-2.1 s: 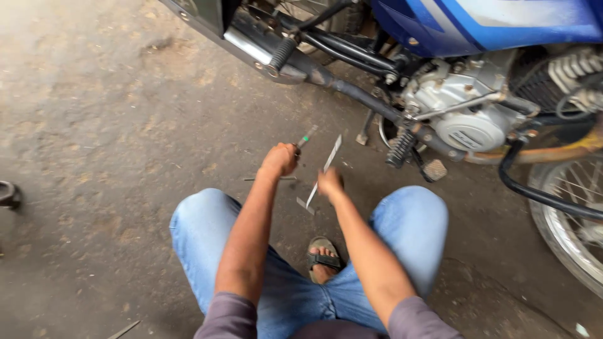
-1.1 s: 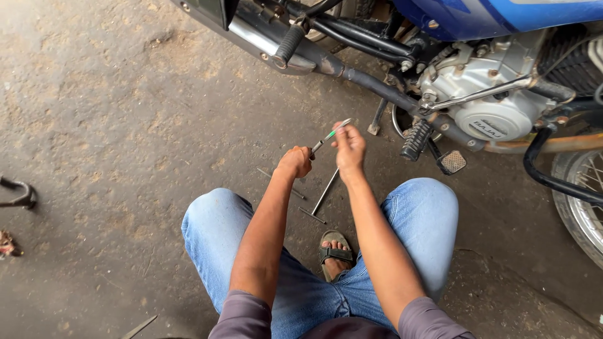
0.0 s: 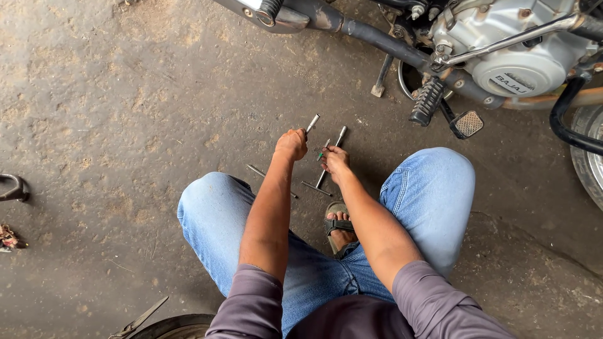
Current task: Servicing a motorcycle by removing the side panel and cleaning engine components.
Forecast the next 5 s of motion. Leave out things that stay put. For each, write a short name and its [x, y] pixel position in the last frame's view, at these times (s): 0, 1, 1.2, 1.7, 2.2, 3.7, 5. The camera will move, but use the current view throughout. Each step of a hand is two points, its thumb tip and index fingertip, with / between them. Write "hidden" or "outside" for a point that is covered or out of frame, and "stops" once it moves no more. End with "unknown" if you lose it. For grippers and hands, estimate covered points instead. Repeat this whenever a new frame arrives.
long T-handle socket wrench with yellow band: [295, 150] [294, 150] [294, 150] [294, 150] [296, 148] [279, 173] hidden
screwdriver bit with green band: [323, 150] [328, 110] [326, 109] [320, 116] [322, 113] [322, 115] hidden
left hand: [302, 142]/[302, 138] [304, 144]/[301, 141] [304, 144]/[301, 140] [303, 146]/[305, 145] [305, 144]/[307, 140] [278, 273]/[272, 263] outside
right hand: [322, 149]/[322, 148] [330, 109]/[327, 104] [328, 109]/[325, 103] [325, 114]/[320, 110] [323, 127]/[320, 120] [386, 196]/[377, 178] outside

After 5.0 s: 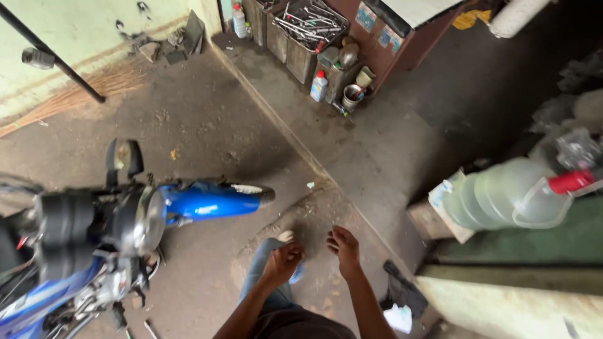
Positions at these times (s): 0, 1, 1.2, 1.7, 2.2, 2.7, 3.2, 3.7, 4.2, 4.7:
left hand: [300, 253]/[301, 248] [313, 63]/[313, 64] [300, 34]/[300, 36] outside outside outside outside outside outside outside
right hand: [335, 231]/[333, 227] [344, 71]/[342, 71] [331, 32]/[329, 34] outside outside outside outside outside outside outside

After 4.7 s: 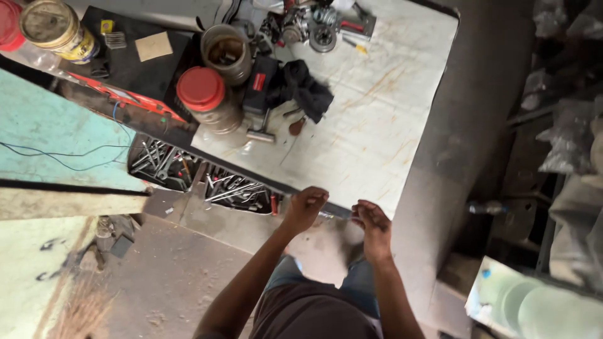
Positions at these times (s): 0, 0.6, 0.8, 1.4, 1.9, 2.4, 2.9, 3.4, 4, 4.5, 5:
small gray sheet: hidden outside outside outside outside outside [338, 10] [352, 11] [352, 5] outside outside
left hand: [325, 198]/[325, 195] [448, 179]/[445, 176] [461, 154]/[456, 152] [478, 25]/[471, 26] outside/[441, 1] outside outside outside/[348, 3] [314, 4]/[314, 11] [316, 7]/[319, 16] outside
right hand: [363, 209]/[359, 203] [492, 154]/[482, 150] [495, 143]/[486, 141] outside/[494, 2] outside outside outside outside outside outside outside/[340, 2]

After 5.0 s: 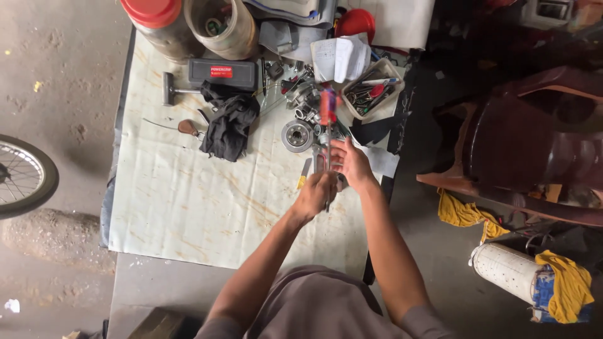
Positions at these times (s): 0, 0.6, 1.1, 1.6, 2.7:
long screwdriver with red and blue handle: [328, 143] [289, 235] [135, 329] outside outside
left hand: [328, 175]/[333, 189] [268, 247]/[274, 263] outside outside outside
right hand: [345, 138]/[330, 142] [302, 188]/[300, 198] [225, 263]/[227, 276] outside outside

